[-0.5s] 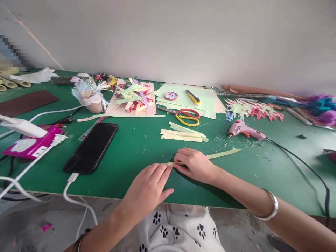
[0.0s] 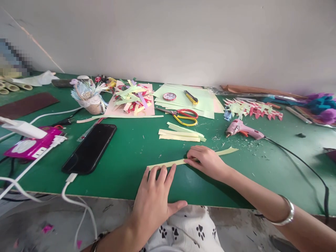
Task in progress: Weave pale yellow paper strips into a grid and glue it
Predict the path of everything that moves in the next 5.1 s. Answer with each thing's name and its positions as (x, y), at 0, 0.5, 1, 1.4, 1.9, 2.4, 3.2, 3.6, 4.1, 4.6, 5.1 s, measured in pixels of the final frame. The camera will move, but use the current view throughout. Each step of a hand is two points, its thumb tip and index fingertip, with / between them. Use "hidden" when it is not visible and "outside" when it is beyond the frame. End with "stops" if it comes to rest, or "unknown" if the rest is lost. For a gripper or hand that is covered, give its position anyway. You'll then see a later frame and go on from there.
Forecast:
left hand: (186, 201)/(175, 165) (187, 199)/(175, 164) (196, 200)/(183, 163) (197, 197)/(185, 162) (199, 193)/(187, 160) (198, 191)/(187, 159) (197, 189)/(186, 158) (196, 188)/(187, 158) (194, 189)/(187, 158) (189, 188)/(184, 159) (174, 186)/(170, 160)
right hand: (185, 159)/(190, 162) (185, 158)/(191, 160) (188, 160)/(191, 163) (192, 158)/(196, 161) (195, 156)/(202, 160) (204, 157)/(206, 159) (209, 154)/(216, 158) (217, 154)/(222, 158) (219, 153)/(224, 157) (224, 153)/(228, 157) (249, 151)/(241, 141)

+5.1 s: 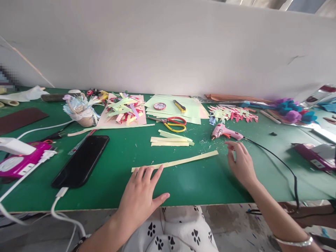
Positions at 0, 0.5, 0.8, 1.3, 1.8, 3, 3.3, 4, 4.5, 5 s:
long pale yellow paper strip: (175, 163) (175, 164) (176, 165) (173, 165) (174, 169) (175, 168) (174, 168) (166, 171) (159, 175) (185, 160)
left hand: (167, 191)/(163, 166) (165, 191)/(163, 167) (154, 191)/(154, 168) (165, 182)/(163, 165) (176, 170)/(172, 169) (174, 167)/(171, 170) (175, 167)/(174, 168) (189, 168)/(183, 168) (170, 167)/(167, 172) (114, 163)/(118, 164)
right hand: (230, 151)/(223, 143) (173, 194)/(173, 164) (177, 189)/(177, 164) (184, 173)/(181, 162) (186, 166)/(187, 170) (206, 161)/(202, 161) (218, 160)/(210, 157) (196, 163)/(194, 165) (195, 168)/(200, 176) (217, 164)/(217, 169)

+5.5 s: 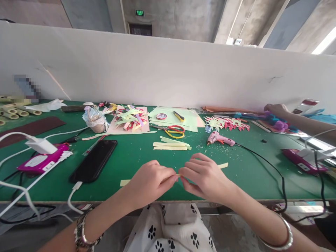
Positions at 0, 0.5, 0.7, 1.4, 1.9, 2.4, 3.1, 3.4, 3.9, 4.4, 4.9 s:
long pale yellow paper strip: (177, 175) (167, 176) (157, 173) (140, 181) (189, 159) (163, 173) (152, 173) (157, 172) (144, 175) (180, 149) (173, 173)
left hand: (176, 176)/(165, 187) (158, 175)/(155, 189) (151, 173)/(150, 186) (165, 173)/(160, 184) (108, 158)/(108, 166) (177, 169)/(169, 177) (160, 167)/(154, 176) (169, 169)/(168, 171) (161, 172)/(155, 183) (116, 160)/(113, 168) (167, 170)/(163, 175)
right hand: (186, 174)/(187, 179) (211, 163)/(212, 172) (220, 153)/(218, 160) (177, 175)/(181, 186) (212, 160)/(219, 172) (188, 168)/(185, 173) (203, 156)/(201, 158) (177, 168)/(180, 175) (181, 175)/(186, 186) (209, 163)/(211, 175) (195, 172)/(197, 181)

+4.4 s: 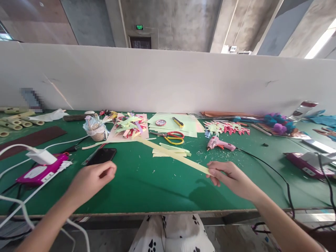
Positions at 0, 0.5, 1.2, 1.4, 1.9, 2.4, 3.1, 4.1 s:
long pale yellow paper strip: (178, 157) (172, 182) (161, 182) (152, 188) (167, 179) (170, 194) (169, 189) (167, 182)
left hand: (114, 170)/(111, 178) (165, 179)/(162, 184) (153, 181)/(148, 191) (151, 185)/(145, 196) (141, 180)/(146, 177) (143, 155)/(144, 158) (164, 153)/(163, 155) (171, 139)/(167, 148)
right hand: (208, 171)/(211, 183) (194, 181)/(196, 191) (199, 173)/(199, 180) (200, 169)/(195, 170) (185, 176)/(188, 184) (170, 186)/(172, 190) (158, 163)/(161, 165) (170, 141)/(173, 150)

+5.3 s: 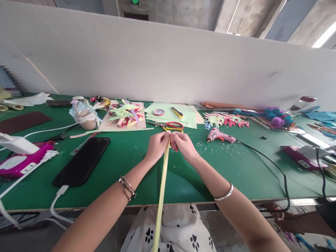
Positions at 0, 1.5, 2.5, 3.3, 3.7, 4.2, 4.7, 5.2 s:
long pale yellow paper strip: (163, 182) (172, 175) (171, 165) (172, 157) (168, 153) (170, 150) (170, 147) (170, 143)
left hand: (171, 132)/(168, 144) (172, 134)/(171, 146) (171, 132)/(171, 145) (175, 135)/(174, 147) (170, 132)/(170, 146) (172, 134)/(170, 147) stops
right hand: (170, 134)/(172, 142) (173, 133)/(177, 143) (174, 133)/(178, 143) (177, 130)/(180, 141) (172, 133)/(175, 143) (171, 133)/(175, 143) (173, 133)/(176, 142) (174, 132)/(177, 141)

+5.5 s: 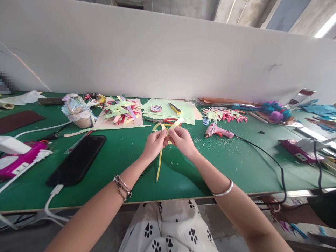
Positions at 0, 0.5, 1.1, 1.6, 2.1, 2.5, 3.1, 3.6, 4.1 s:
long pale yellow paper strip: (165, 138) (167, 138) (168, 137) (166, 137) (167, 137) (166, 138) (167, 135) (167, 133) (169, 132)
right hand: (169, 130)/(172, 139) (174, 126)/(178, 136) (170, 129)/(175, 138) (167, 130)/(171, 141) (166, 132)/(173, 140) (166, 133)/(172, 141) (168, 132)/(173, 140) (167, 130)/(173, 139) (170, 128)/(174, 137)

